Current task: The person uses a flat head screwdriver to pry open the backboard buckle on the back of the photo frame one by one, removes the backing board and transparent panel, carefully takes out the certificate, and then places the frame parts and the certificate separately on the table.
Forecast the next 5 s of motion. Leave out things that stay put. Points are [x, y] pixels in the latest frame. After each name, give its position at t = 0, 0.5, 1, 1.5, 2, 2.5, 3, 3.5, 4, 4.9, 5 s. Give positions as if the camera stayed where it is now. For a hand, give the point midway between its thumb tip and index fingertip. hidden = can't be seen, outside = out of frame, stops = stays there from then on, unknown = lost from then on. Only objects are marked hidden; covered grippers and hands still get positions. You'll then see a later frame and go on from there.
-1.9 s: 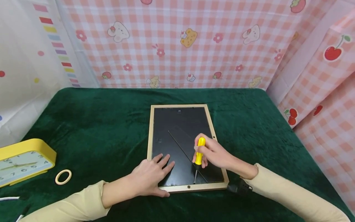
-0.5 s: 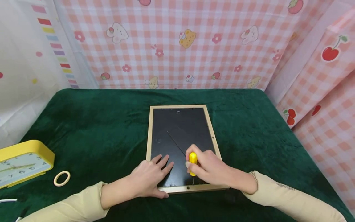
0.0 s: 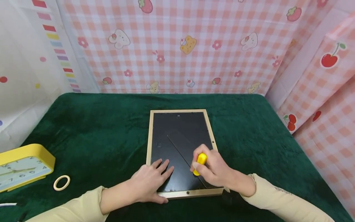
wooden photo frame with black backing: [183, 149] [183, 149] [183, 150] [183, 150] [174, 146] [175, 146] stops
yellow-handled flat head screwdriver: [199, 166] [201, 124] [205, 114] [206, 118] [224, 126] [240, 142] [233, 137] [229, 137] [237, 146] [231, 132] [227, 131]
left hand: [171, 181] [170, 183] [161, 181] [157, 178] [135, 153] [129, 138] [128, 132] [136, 138] [139, 130] [139, 133] [140, 137]
right hand: [191, 159] [202, 111] [207, 105] [205, 108] [220, 116] [231, 131] [227, 125] [222, 126] [227, 135] [227, 121] [225, 119]

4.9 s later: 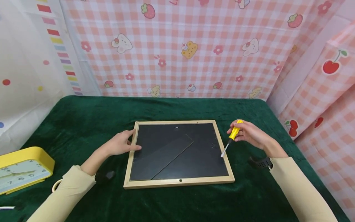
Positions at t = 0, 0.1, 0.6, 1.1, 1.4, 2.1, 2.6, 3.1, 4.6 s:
yellow-handled flat head screwdriver: [232, 137] [228, 135] [210, 141] [199, 151] [199, 150] [199, 150] [197, 151] [199, 151] [197, 153]
left hand: [140, 136] [140, 140] [146, 160] [147, 166] [146, 166] [146, 165] [146, 165] [150, 166] [173, 174]
right hand: [228, 126] [226, 124] [207, 127] [194, 137] [194, 137] [194, 137] [192, 139] [193, 137] [191, 140]

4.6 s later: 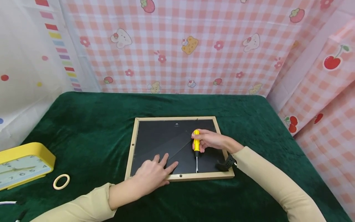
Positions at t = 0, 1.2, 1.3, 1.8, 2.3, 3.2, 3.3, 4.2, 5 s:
yellow-handled flat head screwdriver: [197, 149] [200, 155] [199, 159] [199, 153] [216, 124] [214, 124] [216, 125] [229, 136] [226, 149]
left hand: [174, 170] [173, 170] [173, 170] [174, 170] [168, 172] [144, 163] [143, 161] [131, 133] [145, 132]
right hand: [191, 137] [193, 148] [192, 155] [193, 144] [215, 112] [214, 113] [216, 114] [225, 125] [218, 136]

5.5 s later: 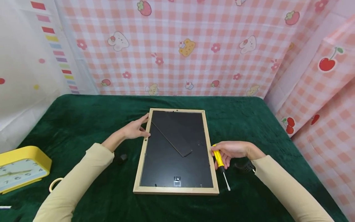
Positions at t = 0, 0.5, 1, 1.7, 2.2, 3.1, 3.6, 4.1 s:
yellow-handled flat head screwdriver: [221, 165] [218, 146] [219, 142] [193, 140] [161, 159] [160, 159] [158, 161] [156, 161]
left hand: [151, 123] [150, 137] [150, 140] [146, 163] [147, 165] [149, 169] stops
right hand: [211, 151] [212, 133] [214, 128] [190, 124] [159, 144] [156, 144] [152, 147] [150, 147]

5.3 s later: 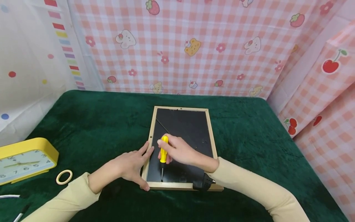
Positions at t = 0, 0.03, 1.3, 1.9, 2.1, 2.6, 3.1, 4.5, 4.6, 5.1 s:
yellow-handled flat head screwdriver: [164, 158] [163, 159] [184, 146] [209, 155] [208, 155] stops
right hand: [158, 145] [158, 146] [181, 133] [202, 140] [202, 140] [200, 141] stops

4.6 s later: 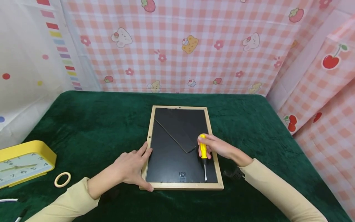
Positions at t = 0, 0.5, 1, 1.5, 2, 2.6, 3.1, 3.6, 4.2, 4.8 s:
yellow-handled flat head screwdriver: [204, 156] [206, 157] [210, 165] [207, 158] [210, 166] [207, 167] [211, 158] [219, 141] [239, 143] [251, 149]
right hand: [197, 142] [200, 142] [203, 158] [201, 142] [202, 157] [198, 162] [205, 145] [218, 127] [239, 129] [256, 140]

